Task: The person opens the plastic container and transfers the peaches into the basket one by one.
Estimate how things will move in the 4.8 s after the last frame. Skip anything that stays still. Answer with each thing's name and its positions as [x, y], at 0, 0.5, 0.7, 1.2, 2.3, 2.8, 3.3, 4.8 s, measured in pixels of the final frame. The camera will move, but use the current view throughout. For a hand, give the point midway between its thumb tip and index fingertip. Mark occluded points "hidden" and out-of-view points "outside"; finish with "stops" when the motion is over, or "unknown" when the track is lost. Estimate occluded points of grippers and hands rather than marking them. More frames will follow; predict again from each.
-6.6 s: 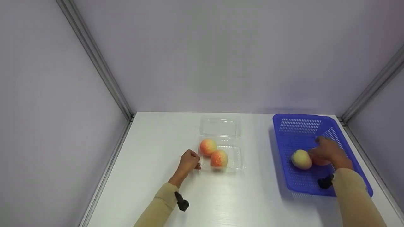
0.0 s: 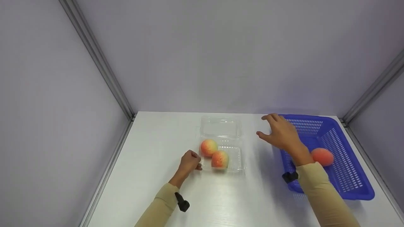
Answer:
right hand: [260, 126] [257, 126] [256, 126] [252, 126] [243, 129] [239, 131] [234, 136] [222, 149]

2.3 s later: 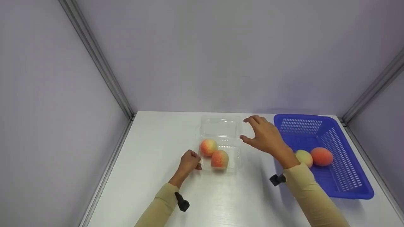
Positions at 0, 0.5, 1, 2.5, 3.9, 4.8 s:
right hand: [243, 129] [239, 131] [234, 135] [222, 148] [217, 155] [216, 156]

